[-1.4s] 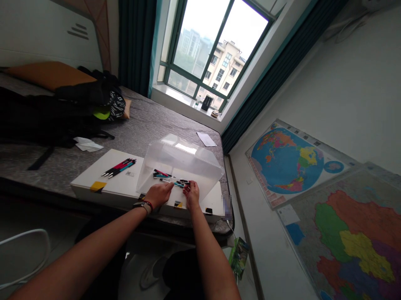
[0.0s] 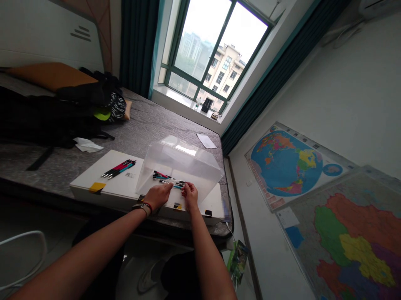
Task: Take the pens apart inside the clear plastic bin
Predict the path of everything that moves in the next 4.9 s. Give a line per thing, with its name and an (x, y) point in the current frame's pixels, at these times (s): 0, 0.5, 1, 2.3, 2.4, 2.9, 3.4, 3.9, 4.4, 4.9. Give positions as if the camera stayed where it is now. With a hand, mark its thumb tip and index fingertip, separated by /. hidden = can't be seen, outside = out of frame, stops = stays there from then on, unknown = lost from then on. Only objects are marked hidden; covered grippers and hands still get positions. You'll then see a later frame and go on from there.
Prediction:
right hand: (186, 185)/(186, 183) (185, 185)/(186, 185) (187, 185)/(188, 181) (188, 184)/(189, 181) (187, 184)/(191, 180) (178, 188)/(178, 188) (179, 187)/(178, 187) (185, 185)/(186, 184) stops

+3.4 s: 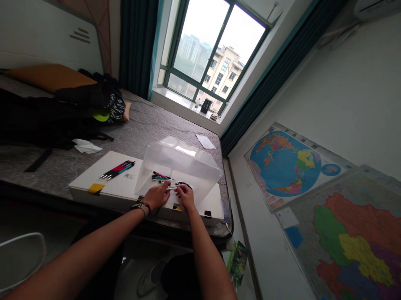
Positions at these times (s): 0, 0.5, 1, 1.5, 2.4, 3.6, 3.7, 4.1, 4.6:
left hand: (169, 192)/(170, 185) (170, 190)/(171, 182) (171, 191)/(174, 182) (170, 192)/(171, 190) (171, 191)/(169, 192) (172, 193)/(170, 194) (172, 193)/(169, 196) (135, 175)/(134, 176) (129, 175)/(122, 172)
right hand: (178, 188)/(177, 188) (184, 185)/(185, 185) (183, 186)/(182, 185) (183, 188)/(184, 184) (187, 185)/(187, 185) (180, 192)/(176, 189) (181, 192)/(177, 189) (182, 192)/(179, 189) (182, 192)/(180, 191)

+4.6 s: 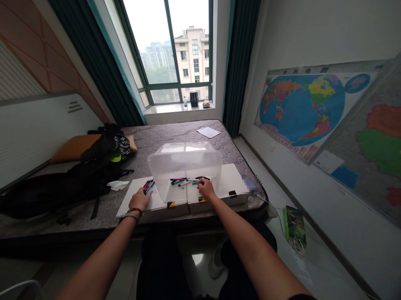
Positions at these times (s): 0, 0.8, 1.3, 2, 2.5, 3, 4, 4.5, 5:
teal pen with black grip: (149, 187) (179, 185) (190, 183) stops
left hand: (152, 191)/(147, 191) (177, 191)/(176, 186) (187, 186)/(187, 184) stops
right hand: (200, 185)/(197, 185) (200, 183)/(198, 184) (203, 175)/(200, 187) (200, 177)/(199, 186) stops

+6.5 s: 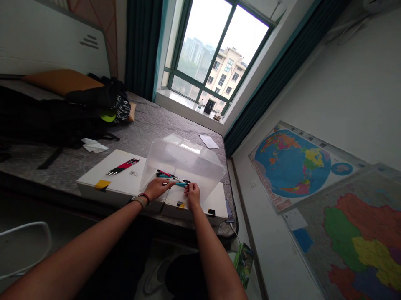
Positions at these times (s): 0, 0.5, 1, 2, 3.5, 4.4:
teal pen with black grip: (179, 183) (175, 178) (176, 179) (167, 178) (174, 187) (175, 186)
left hand: (174, 183)/(171, 189) (170, 177)/(167, 185) (171, 178)/(169, 183) (167, 173)/(168, 175) (176, 189)/(173, 186) (176, 187)/(174, 187)
right hand: (190, 183)/(189, 186) (189, 183)/(189, 184) (188, 185)/(190, 181) (188, 186)/(187, 185) (184, 182)/(182, 192) (184, 182)/(182, 192)

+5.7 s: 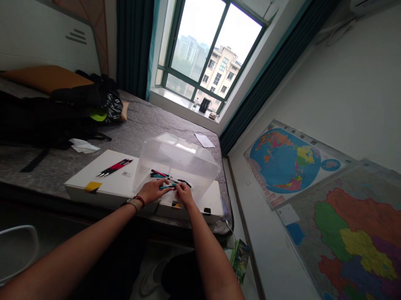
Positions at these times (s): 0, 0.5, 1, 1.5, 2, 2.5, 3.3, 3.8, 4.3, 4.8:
right hand: (177, 185)/(176, 188) (177, 185)/(176, 186) (177, 185)/(176, 185) (177, 185)/(177, 185) (178, 185)/(177, 185) (179, 185)/(178, 185) (183, 182)/(183, 185) (186, 178)/(185, 182) (174, 182)/(174, 191) (185, 179)/(183, 187)

